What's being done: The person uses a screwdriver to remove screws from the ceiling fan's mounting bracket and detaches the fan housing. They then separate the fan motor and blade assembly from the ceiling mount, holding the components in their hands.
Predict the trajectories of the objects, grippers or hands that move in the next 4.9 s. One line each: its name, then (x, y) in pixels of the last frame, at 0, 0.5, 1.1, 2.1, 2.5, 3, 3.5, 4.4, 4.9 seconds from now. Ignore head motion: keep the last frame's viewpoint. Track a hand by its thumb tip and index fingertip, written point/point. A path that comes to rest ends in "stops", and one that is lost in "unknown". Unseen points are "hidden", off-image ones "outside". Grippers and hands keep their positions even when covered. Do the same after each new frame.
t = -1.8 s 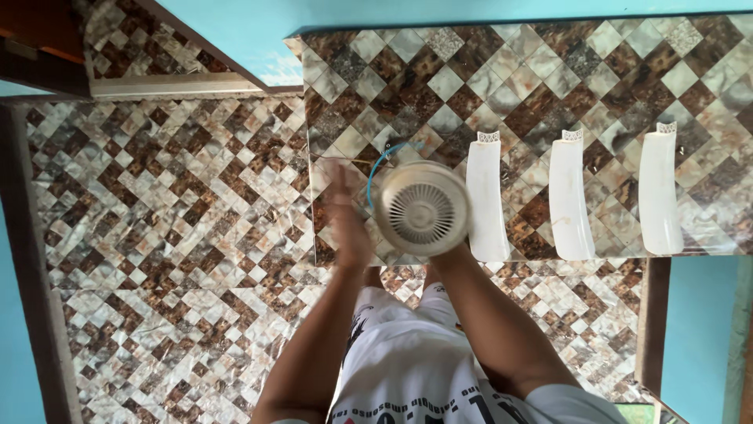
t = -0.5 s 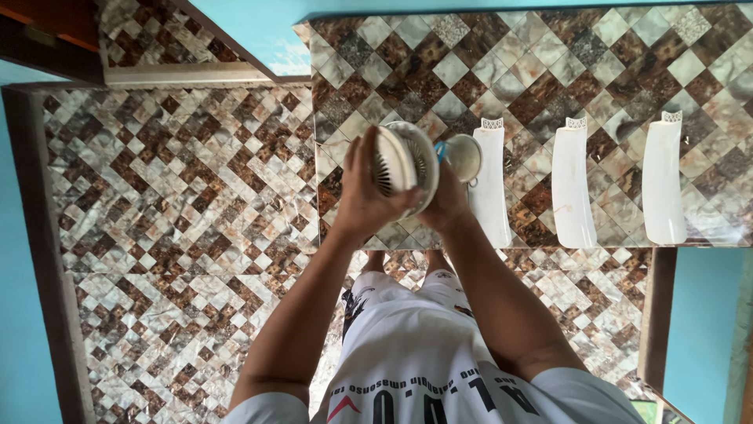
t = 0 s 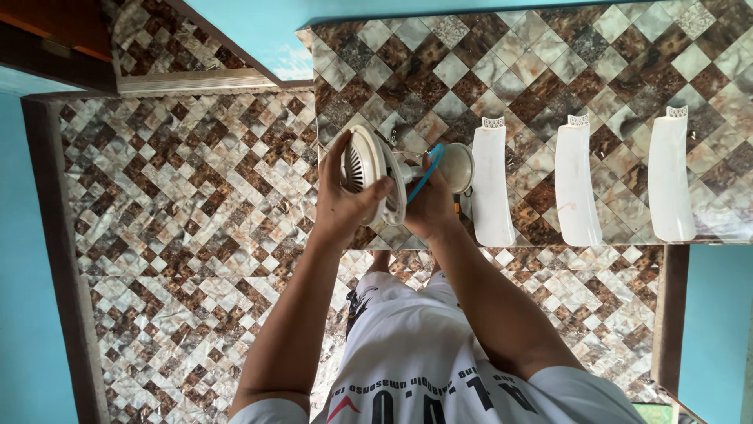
cream ceiling fan motor assembly: (394, 173) (401, 175) (417, 198) (420, 216) (433, 206) (446, 210) (436, 215) (423, 227) (406, 230)
thin blue ring: (426, 174) (436, 173) (438, 205) (444, 219) (457, 209) (468, 212) (449, 219) (459, 248) (453, 248)
left hand: (390, 185)/(346, 135) (353, 178)/(341, 159) (349, 194)/(386, 187) (333, 213)/(408, 207) (343, 223)/(420, 212) (327, 220)/(344, 179) (417, 241)/(390, 140) (450, 250)/(428, 136) (407, 234)/(396, 169)
right hand: (429, 158)/(403, 161) (451, 171)/(435, 167) (443, 182)/(432, 180) (448, 204)/(440, 187) (469, 188)/(454, 181) (472, 195)/(460, 175) (452, 206)/(446, 186) (439, 213)/(443, 180) (456, 215)/(444, 188)

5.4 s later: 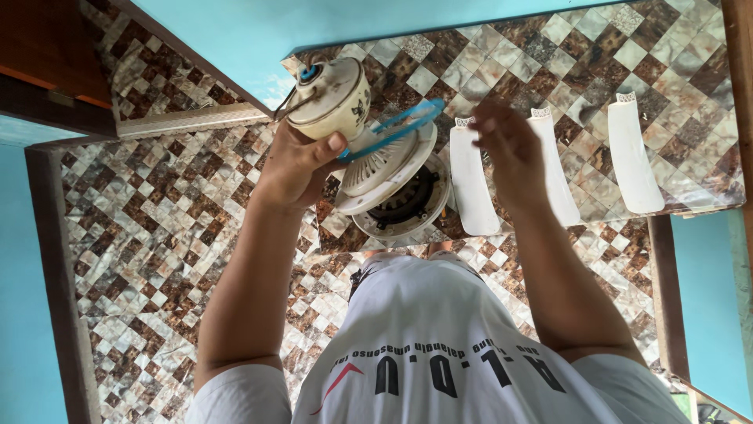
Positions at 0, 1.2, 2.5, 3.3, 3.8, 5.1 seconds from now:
cream ceiling fan motor assembly: (374, 159) (355, 175) (387, 223) (376, 211) (363, 203) (390, 200)
thin blue ring: (391, 132) (393, 149) hidden hidden hidden hidden
left hand: (335, 140)/(340, 101) (307, 186)/(331, 120) (378, 208)/(392, 202) (364, 208)/(380, 197) (357, 201)/(376, 195) (376, 197)/(371, 187)
right hand: (487, 124)/(476, 116) (418, 222)/(436, 179) (390, 218)/(403, 194) (362, 234)/(360, 196) (361, 232)/(352, 198) (403, 186)/(424, 176)

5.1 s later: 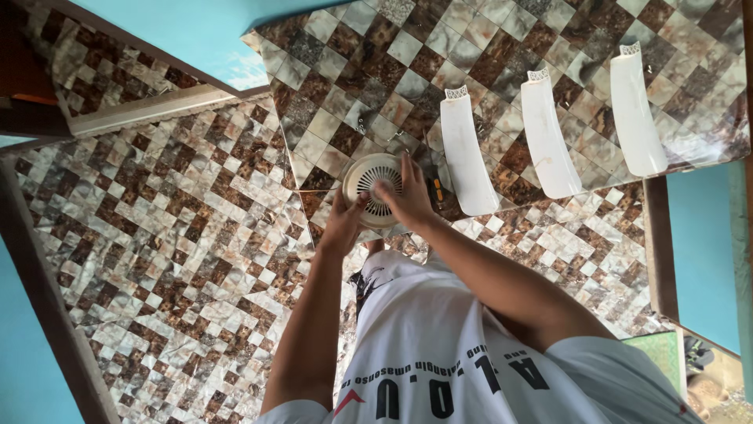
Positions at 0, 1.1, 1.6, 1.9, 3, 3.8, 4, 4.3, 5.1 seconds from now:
cream ceiling fan motor assembly: (378, 190) (369, 192) (355, 205) (340, 224) (356, 175) (382, 142) (387, 160) (381, 185) (411, 211)
left hand: (362, 192)/(355, 177) (347, 216)/(350, 199) (304, 225)/(343, 205) (294, 253)/(326, 230) (306, 183)/(341, 168) (319, 166)/(341, 169) (330, 178)/(378, 167) (344, 178)/(372, 162) (386, 217)/(392, 185)
right hand: (391, 174)/(411, 157) (375, 214)/(392, 174) (364, 238)/(374, 209) (356, 261)/(353, 230) (407, 174)/(388, 158) (457, 147)/(424, 122) (463, 161)/(427, 132) (477, 187)/(432, 174) (458, 180)/(420, 165)

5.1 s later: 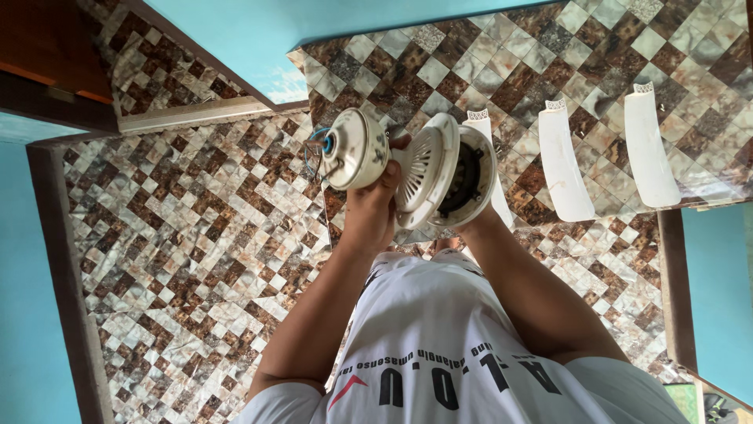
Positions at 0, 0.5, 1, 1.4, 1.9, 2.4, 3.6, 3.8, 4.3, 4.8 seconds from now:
cream ceiling fan motor assembly: (414, 168) (407, 169) (402, 184) (413, 163) (421, 141) (377, 146) (413, 167) (422, 166) (433, 163) (436, 164)
left hand: (390, 165)/(399, 144) (379, 173)/(387, 147) (368, 204)/(374, 160) (390, 169)/(387, 134) (426, 138)/(411, 122) (336, 119)/(360, 110) (371, 152)/(405, 141) (381, 157)/(410, 148) (390, 134)/(428, 137) (395, 131)/(426, 133)
right hand: (458, 141)/(426, 133) (486, 168)/(437, 142) (478, 215)/(471, 120) (485, 191)/(483, 106) (505, 164)/(456, 139) (454, 186)/(457, 140) (490, 254)/(502, 202) (494, 254)/(509, 201) (510, 237)/(520, 185) (513, 233)/(521, 183)

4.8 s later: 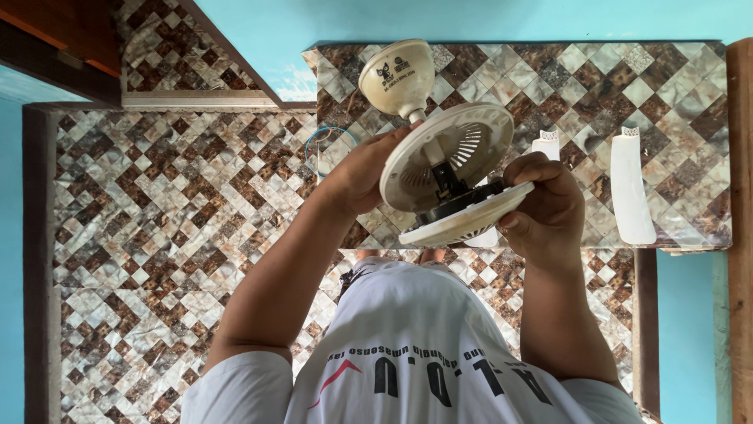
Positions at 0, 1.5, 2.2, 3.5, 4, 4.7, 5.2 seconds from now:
cream ceiling fan motor assembly: (442, 157) (355, 220) (344, 235) (392, 203) (395, 201) (399, 205) (393, 204)
small metal screw: hidden hidden (388, 166) (440, 174) (435, 174) (427, 175) (417, 183)
left hand: (407, 124)/(434, 132) (330, 194)/(353, 196) (321, 220)/(334, 223) (379, 180)/(397, 175) (377, 181)/(398, 180) (382, 188)/(402, 184) (373, 180)/(391, 176)
right hand: (509, 222)/(521, 178) (431, 187)/(434, 173) (391, 160)/(389, 157) (446, 181)/(447, 172) (444, 179)/(445, 172) (435, 182)/(437, 175) (423, 190)/(424, 183)

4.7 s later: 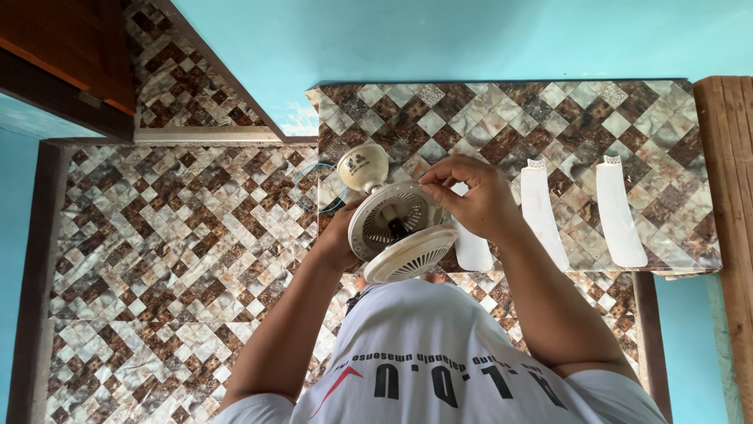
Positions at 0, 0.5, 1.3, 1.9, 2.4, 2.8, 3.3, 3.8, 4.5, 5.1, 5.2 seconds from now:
cream ceiling fan motor assembly: (393, 218) (387, 218) (390, 220) (388, 218) (385, 217) (391, 223) (389, 222) (364, 210) (369, 220) stops
small metal screw: (418, 183) (408, 190) (420, 187) (440, 186) (432, 196) (416, 193) hidden hidden hidden hidden hidden
left hand: (376, 201)/(395, 198) (368, 195)/(385, 192) (372, 200)/(390, 192) (365, 197)/(387, 191) (368, 197)/(389, 190) (374, 202)/(389, 199) (369, 195)/(381, 198) (364, 215)/(357, 203) (374, 228)/(359, 212) (374, 231)/(369, 219) (375, 233)/(369, 220)
right hand: (425, 189)/(426, 182) (414, 196)/(415, 189) (426, 193)/(427, 185) (448, 188)/(443, 184) (439, 201)/(436, 196) (423, 198)/(424, 194) (430, 187)/(432, 184) (442, 187)/(442, 183) (389, 174)/(389, 174) (402, 232)/(401, 223) (408, 243)/(406, 235)

